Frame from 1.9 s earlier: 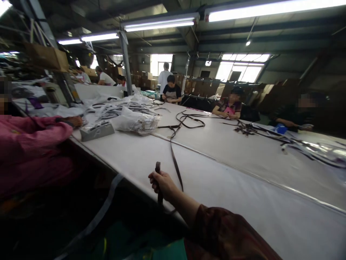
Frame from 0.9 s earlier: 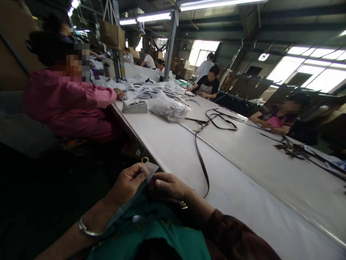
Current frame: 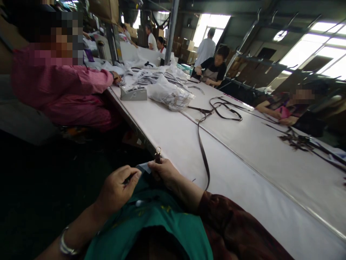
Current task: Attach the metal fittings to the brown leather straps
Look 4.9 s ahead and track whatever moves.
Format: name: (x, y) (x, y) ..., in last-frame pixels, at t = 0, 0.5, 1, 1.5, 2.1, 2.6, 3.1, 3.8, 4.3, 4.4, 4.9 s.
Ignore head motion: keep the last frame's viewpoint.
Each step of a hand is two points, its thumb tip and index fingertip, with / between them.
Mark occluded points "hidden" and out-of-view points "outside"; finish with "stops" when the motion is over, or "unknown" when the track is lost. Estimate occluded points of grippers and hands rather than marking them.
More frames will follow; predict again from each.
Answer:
brown leather strap with metal clasp: (208, 177) (206, 179) (204, 177) (205, 177) (202, 170) (189, 170) (184, 172) (182, 175) (186, 177) stops
long translucent plastic sleeve: (135, 177) (130, 172) (116, 167) (119, 166) (112, 170) (105, 169) (115, 173) (128, 170) (134, 168) stops
left hand: (141, 174)/(142, 174) (137, 166)/(138, 171) (124, 161)/(122, 163) (127, 161)/(128, 166) (124, 166)/(125, 168) (118, 166)/(121, 166) unknown
right hand: (147, 163)/(152, 167) (145, 160)/(145, 174) (136, 176)/(130, 179) (136, 176)/(134, 184) (134, 182)/(137, 182) (132, 178)/(136, 184) (128, 177)/(128, 171) (136, 178)/(134, 173) (140, 178)/(139, 177) stops

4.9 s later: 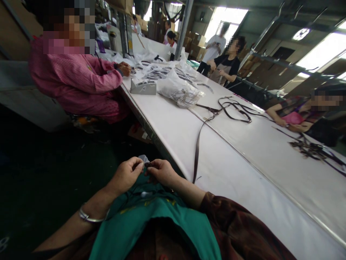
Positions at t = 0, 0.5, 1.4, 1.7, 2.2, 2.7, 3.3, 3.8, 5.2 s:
brown leather strap with metal clasp: (195, 173) (205, 175) (193, 160) (177, 142) (161, 149) (165, 155) (155, 151) (129, 129) (155, 123)
long translucent plastic sleeve: (142, 160) (134, 161) (111, 192) (93, 197) (57, 185) (79, 206) (75, 228) hidden hidden
left hand: (145, 164)/(145, 167) (146, 169)/(146, 172) (129, 157)/(132, 158) (112, 149)/(113, 153) (92, 151)/(96, 155) (102, 155)/(105, 159) (109, 160)/(114, 162) unknown
right hand: (148, 170)/(146, 168) (152, 172)/(147, 156) (166, 172)/(160, 163) (142, 150)/(139, 150) (110, 159)/(119, 163) (123, 159)/(127, 161) (113, 161)/(119, 165) (154, 129)/(150, 122) (199, 130)/(193, 132)

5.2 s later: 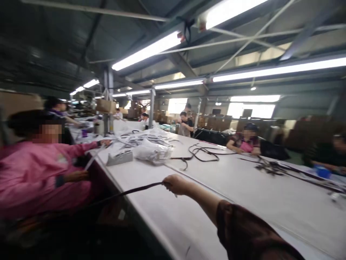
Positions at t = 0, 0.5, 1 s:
brown leather strap with metal clasp: (127, 192) (126, 183) (77, 211)
right hand: (167, 186)/(163, 189) (155, 155)/(153, 154) (101, 157)/(102, 158)

